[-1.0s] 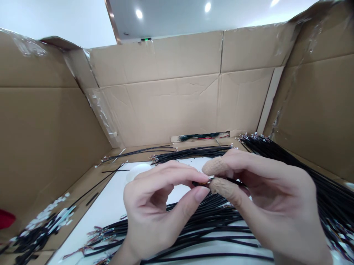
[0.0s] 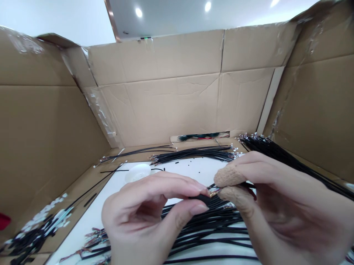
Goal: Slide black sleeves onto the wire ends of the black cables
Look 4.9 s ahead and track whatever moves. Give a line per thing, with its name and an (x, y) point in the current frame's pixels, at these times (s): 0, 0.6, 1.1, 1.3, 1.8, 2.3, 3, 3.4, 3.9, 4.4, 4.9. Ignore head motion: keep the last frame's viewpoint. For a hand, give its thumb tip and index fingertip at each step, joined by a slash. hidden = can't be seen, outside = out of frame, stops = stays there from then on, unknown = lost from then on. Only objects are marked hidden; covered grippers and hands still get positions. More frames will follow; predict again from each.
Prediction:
black cable with colored wire ends: (243, 185) (243, 187) (243, 186) (242, 186) (244, 194) (244, 199) (218, 195) (215, 185) (208, 183) (217, 180) (219, 179)
short black sleeve: (201, 197) (201, 190) (204, 190) (202, 187) (202, 193) (203, 192) (198, 182) (191, 176) (187, 175) (195, 175) (201, 177)
left hand: (205, 200)/(205, 197) (198, 189)/(199, 189) (203, 192)/(202, 192) (201, 190)/(198, 189) (199, 191)/(198, 193) (201, 191)/(201, 195) (199, 177)/(196, 175) (192, 178)/(191, 173) (179, 172)/(179, 170) (184, 174)/(188, 175) (188, 180)/(196, 185)
right hand: (223, 181)/(219, 195) (220, 186)/(223, 203) (220, 180)/(222, 200) (219, 180)/(218, 198) (219, 192)/(216, 203) (216, 191)/(212, 200) (199, 198)/(197, 142) (200, 187)/(191, 151) (199, 185)/(191, 150) (196, 177)/(197, 185) (195, 180)/(192, 184)

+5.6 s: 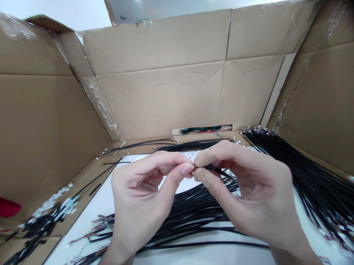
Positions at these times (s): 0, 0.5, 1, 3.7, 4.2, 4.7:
black cable with colored wire ends: (221, 172) (221, 173) (225, 169) (244, 169) (249, 170) (241, 170)
longer black sleeve: hidden hidden hidden (165, 169) (175, 156) (178, 151)
left hand: (190, 164)/(198, 167) (189, 167)/(196, 170) (191, 168)/(200, 168) (199, 222)/(190, 213) unknown
right hand: (199, 172)/(197, 174) (200, 176)/(197, 177) (211, 176)/(208, 180) (227, 163)/(230, 176) (225, 165)/(224, 180) (221, 166)/(218, 179)

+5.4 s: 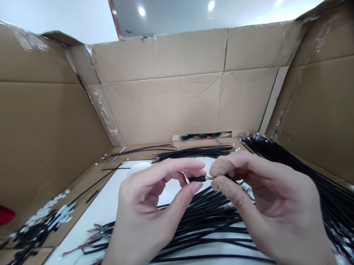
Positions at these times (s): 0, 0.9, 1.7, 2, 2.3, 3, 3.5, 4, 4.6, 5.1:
black cable with colored wire ends: (232, 180) (237, 189) (227, 189) (224, 186) (218, 181) (198, 160) (193, 158) (205, 163) (205, 165) (217, 174)
longer black sleeve: (197, 179) (199, 185) (200, 181) (204, 180) (200, 171) (161, 149) (161, 149) (176, 151) (185, 158) (185, 157)
left hand: (194, 180)/(206, 170) (194, 186)/(215, 180) (197, 178)/(203, 179) (208, 181)/(212, 173) (209, 170)/(212, 170) (171, 148)/(162, 150) (169, 147)/(163, 153) (182, 152)/(182, 150) (199, 159)/(193, 167) (195, 157)/(189, 159)
right hand: (217, 178)/(220, 192) (220, 187)/(214, 195) (213, 185)/(201, 151) (216, 186)/(234, 118) (206, 181)/(228, 119) (201, 166)/(197, 170) (212, 161)/(203, 175) (205, 165)/(199, 169) (211, 164)/(202, 173) (200, 168)/(196, 171)

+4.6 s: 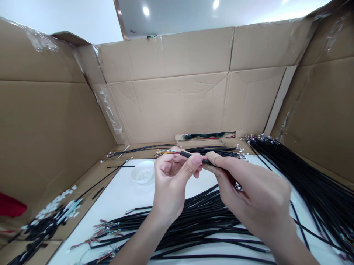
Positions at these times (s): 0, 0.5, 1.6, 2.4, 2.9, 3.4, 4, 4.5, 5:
black cable with colored wire ends: (213, 164) (225, 173) (226, 126) hidden hidden hidden hidden hidden hidden
black cable with colored wire ends: hidden hidden hidden hidden (183, 208) (202, 163) (205, 149) (208, 164) (217, 169)
left hand: (208, 157)/(201, 165) (203, 155)/(197, 157) (117, 131)/(76, 123) (86, 142)/(41, 129) unknown
right hand: (218, 163)/(209, 172) (207, 167)/(203, 170) (200, 125)/(202, 122) (183, 179)/(182, 174) (176, 223)/(175, 214) (196, 165)/(194, 160) (229, 153)/(224, 149) (189, 169)/(193, 163) (192, 164)/(190, 170)

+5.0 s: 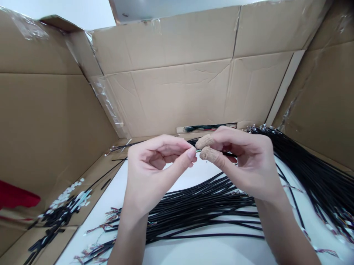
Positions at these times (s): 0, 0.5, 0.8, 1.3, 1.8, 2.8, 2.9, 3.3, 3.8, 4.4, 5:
black cable with colored wire ends: (227, 155) (230, 152) (233, 154) (223, 174) (167, 199) hidden hidden hidden hidden hidden hidden
left hand: (198, 153)/(199, 153) (202, 152)/(203, 152) (203, 153)/(208, 154) (166, 171)/(158, 152) (48, 250)/(43, 253) (63, 207)/(58, 205) (68, 205)/(63, 201) (77, 204)/(73, 200) (71, 212)/(68, 208) (58, 228)/(55, 224) (49, 226)/(45, 224)
right hand: (200, 151)/(199, 157) (208, 156)/(208, 161) (209, 156)/(208, 162) (165, 173)/(169, 175) (151, 210)/(154, 207) (97, 191)/(99, 186) (100, 188)/(101, 184) (101, 191)/(101, 186) (90, 198)/(90, 193) (68, 215)/(68, 210) (48, 224)/(49, 217)

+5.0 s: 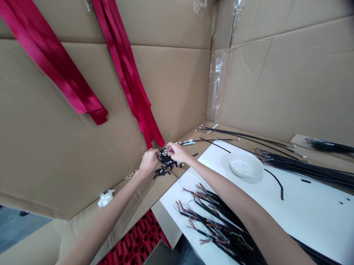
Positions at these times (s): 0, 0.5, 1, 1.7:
left hand: (162, 155)/(160, 152) (163, 160)/(162, 156) (170, 162)/(171, 156) (173, 158)/(172, 154)
right hand: (163, 154)/(163, 149) (164, 150)/(164, 147) (178, 163)/(176, 160) (218, 173)/(212, 173)

